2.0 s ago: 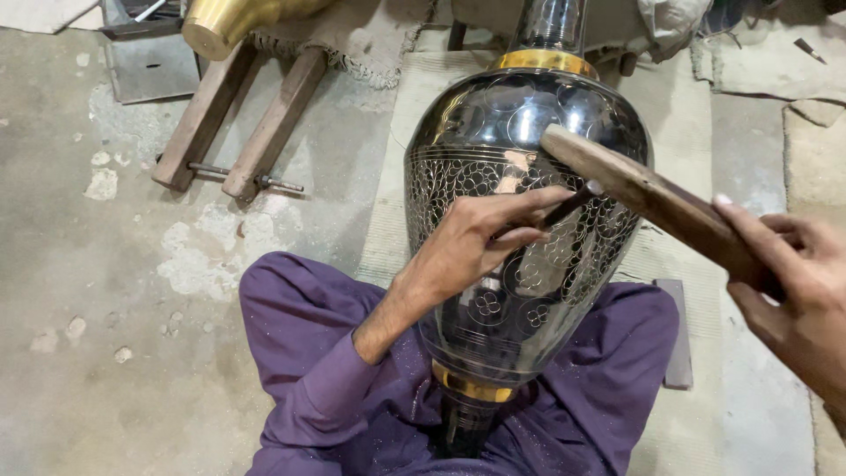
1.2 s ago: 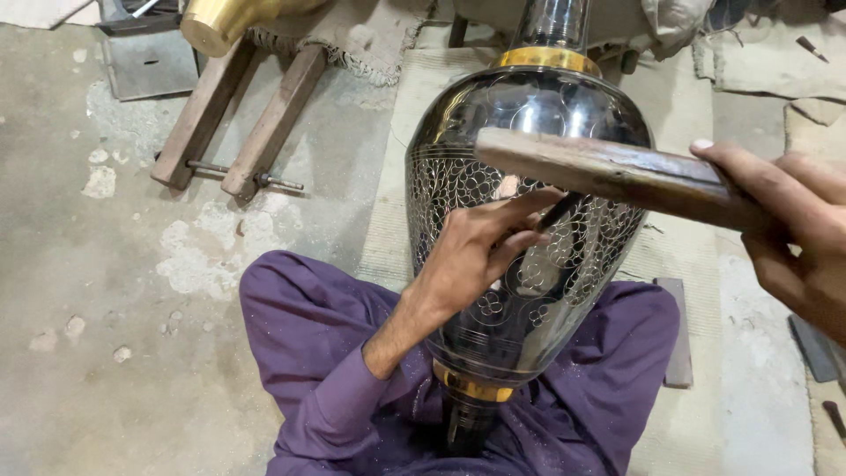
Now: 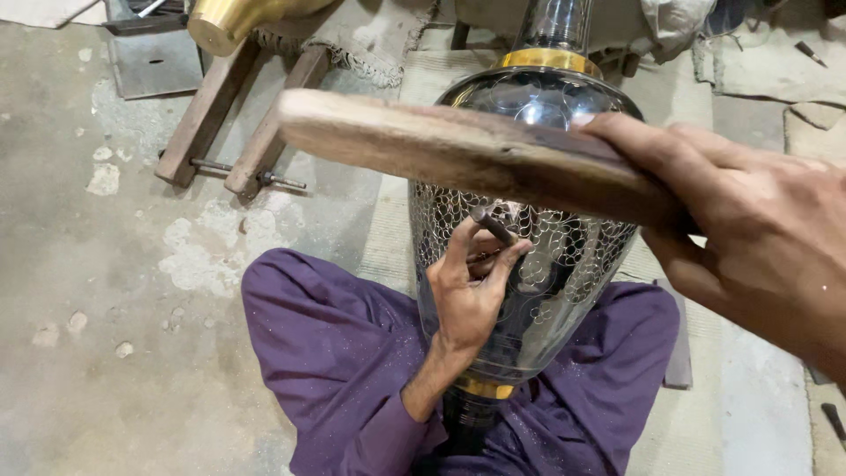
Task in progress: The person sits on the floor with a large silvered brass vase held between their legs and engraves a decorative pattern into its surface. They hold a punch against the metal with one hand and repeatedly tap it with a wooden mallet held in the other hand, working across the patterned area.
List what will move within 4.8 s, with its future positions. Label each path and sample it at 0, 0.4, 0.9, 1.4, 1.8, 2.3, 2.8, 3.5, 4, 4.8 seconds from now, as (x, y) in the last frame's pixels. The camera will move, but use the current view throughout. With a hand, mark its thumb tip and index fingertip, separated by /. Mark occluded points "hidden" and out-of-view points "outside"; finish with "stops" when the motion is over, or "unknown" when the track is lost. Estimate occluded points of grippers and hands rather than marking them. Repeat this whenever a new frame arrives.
wooden mallet stick: (489, 159) (563, 172) (666, 200) (779, 360) (708, 229) (765, 164) (731, 143) (614, 176) (563, 193) (558, 181)
dark metal punch: (498, 231) (522, 221) (567, 228) (598, 274) (544, 209) (573, 220) (571, 216) (546, 216) (513, 231) (524, 228)
left hand: (520, 248)/(491, 210) (525, 243)/(519, 205) (545, 257)/(571, 214) (548, 266)/(599, 258) (528, 240)/(544, 190) (542, 246)/(574, 204) (545, 246)/(569, 198) (532, 243)/(542, 203) (519, 250)/(509, 213) (529, 250)/(519, 212)
right hand: (649, 213)/(596, 117) (705, 206)/(651, 136) (711, 261)/(733, 191) (683, 326)/(719, 302) (694, 309)/(746, 250) (747, 275)/(750, 204) (756, 223)/(769, 153) (743, 220)/(700, 146) (698, 206)/(632, 144) (704, 208)/(647, 142)

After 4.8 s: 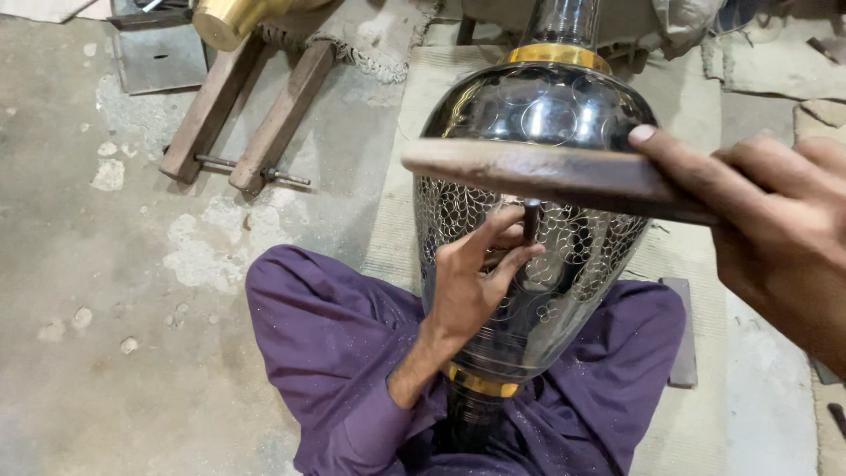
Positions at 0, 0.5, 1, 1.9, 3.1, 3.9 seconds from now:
wooden mallet stick: (566, 178) (668, 225) (788, 390) (705, 221) (646, 169) (538, 214)
dark metal punch: (530, 226) (584, 243) (608, 294) (582, 223) (554, 222) (505, 248)
left hand: (534, 248)/(525, 209) (551, 266)/(588, 227) (544, 260)/(605, 273) (549, 250)/(579, 205) (535, 252)/(548, 202) (518, 258)/(499, 233)
right hand: (715, 206)/(658, 140) (736, 283)/(751, 232) (691, 338)/(720, 320) (737, 307)/(758, 241) (729, 263)/(714, 168) (665, 225)/(601, 182)

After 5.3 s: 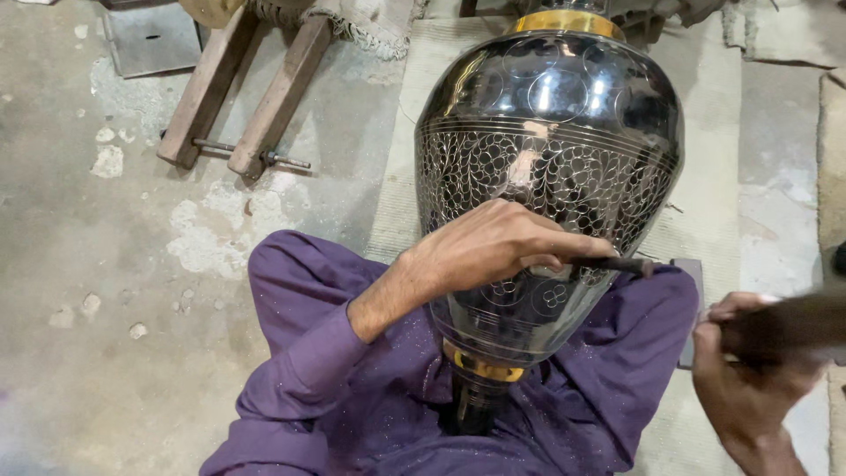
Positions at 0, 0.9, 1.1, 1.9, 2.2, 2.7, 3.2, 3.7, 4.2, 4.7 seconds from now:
wooden mallet stick: (793, 325) (680, 214) (748, 156) (613, 175) (586, 193) (699, 172) (741, 296) (770, 397) (664, 229) (582, 172)
dark metal punch: (609, 263) (566, 212) (568, 218) (531, 223) (530, 228) (585, 229) (610, 280) (610, 295) (526, 225) (526, 224)
left hand: (561, 272)/(614, 252) (543, 245)/(564, 195) (544, 245)/(569, 200) (532, 247)/(531, 199) (526, 246)/(527, 207) (556, 251)/(587, 211) (560, 271)/(617, 268) (560, 265)/(617, 277) (534, 245)/(525, 199) (530, 251)/(523, 203)
right hand: (704, 313)/(734, 300) (759, 296)/(753, 218) (769, 264)/(763, 189) (748, 228)/(721, 131) (735, 221)/(680, 146) (715, 277)/(753, 214) (674, 331)/(704, 320) (677, 349)/(715, 344) (719, 311)/(729, 238) (725, 237)/(689, 146)

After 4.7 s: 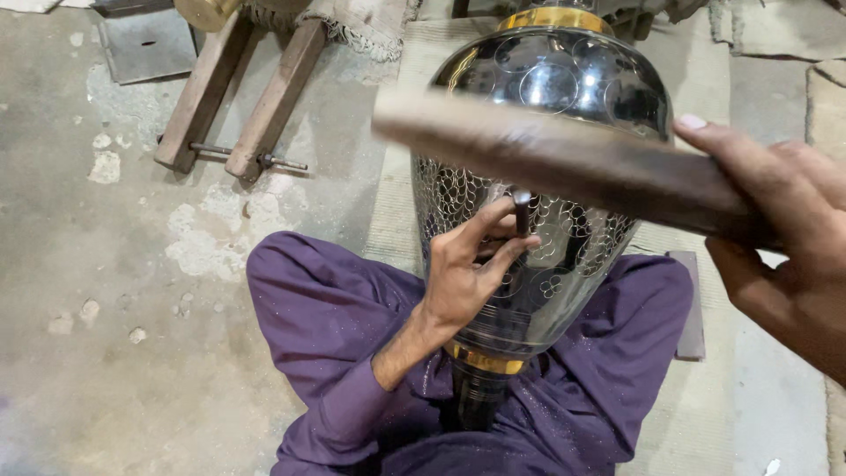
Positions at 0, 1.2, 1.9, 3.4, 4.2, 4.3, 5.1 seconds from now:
wooden mallet stick: (575, 165) (783, 343) (633, 200) (633, 137) (750, 367) (680, 312) (682, 265)
dark metal punch: (522, 219) (604, 267) (516, 218) (552, 222) (598, 290) (596, 284) (575, 242)
left hand: (527, 245)/(518, 198) (558, 268)/(610, 249) (517, 241)/(512, 195) (535, 248)/(553, 204) (547, 265)/(604, 270) (543, 263)/(597, 268) (538, 259)/(578, 226)
right hand: (716, 226)/(678, 136) (697, 316)/(727, 300) (744, 270)/(706, 203) (694, 243)/(719, 156) (665, 328)/(676, 335) (665, 336)/(683, 338) (661, 324)/(688, 313)

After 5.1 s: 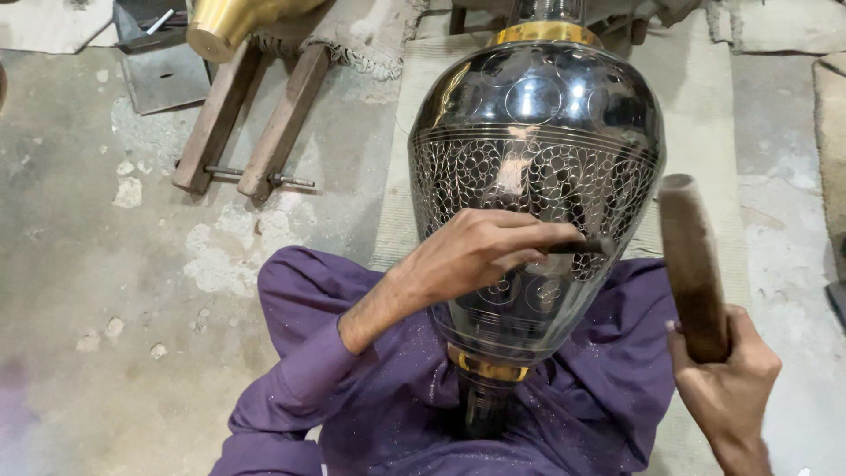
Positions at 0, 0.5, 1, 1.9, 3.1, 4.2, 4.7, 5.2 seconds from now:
wooden mallet stick: (693, 267) (742, 306) (715, 329) (678, 318) (672, 182) (582, 203) (634, 219) (734, 204)
dark metal punch: (576, 247) (513, 200) (505, 199) outside (504, 232) (529, 234) (556, 239) (560, 242)
left hand: (540, 265)/(578, 231) (507, 233)/(512, 185) (503, 237)/(503, 183) outside (516, 254)/(499, 207) (528, 255)/(527, 213) (539, 265)/(562, 221) (541, 268)/(564, 219)
right hand: (674, 328)/(701, 316) (648, 337)/(662, 332) (633, 336)/(653, 336) (619, 330)/(635, 326) (661, 290)/(707, 239) (703, 259)/(687, 184) (718, 291)/(740, 240) (715, 312)/(738, 275)

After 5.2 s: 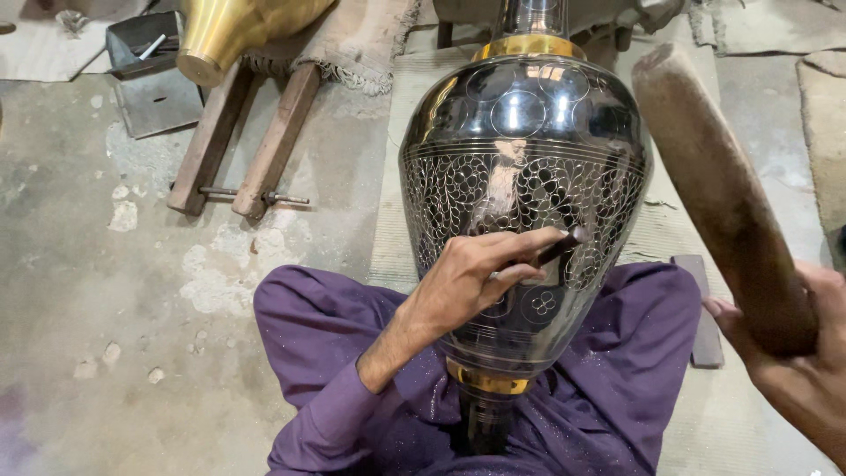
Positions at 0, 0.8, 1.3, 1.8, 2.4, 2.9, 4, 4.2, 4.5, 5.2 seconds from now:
wooden mallet stick: (727, 205) (653, 271) (744, 250) (579, 198) (446, 190) (422, 222) (734, 350) (765, 400) (667, 305) (684, 255)
dark metal punch: (555, 250) (583, 271) (508, 235) (494, 248) (484, 254) (488, 268) (604, 300) (605, 307) (600, 293) (540, 245)
left hand: (538, 277)/(558, 227) (551, 288)/(596, 255) (511, 259)/(505, 210) (509, 268)/(484, 224) (503, 271)/(473, 234) (503, 272)/(481, 252) (563, 283)/(615, 281) (550, 282)/(607, 288) (549, 270)/(615, 271) (527, 264)/(538, 226)
right hand: (715, 314)/(736, 277) (687, 350)/(735, 323) (685, 335)/(730, 314) (712, 249)/(689, 155) (638, 225)/(572, 163) (631, 259)/(560, 187) (654, 359)/(701, 342) (661, 360)/(704, 351) (664, 354)/(700, 344) (702, 325)/(739, 264)

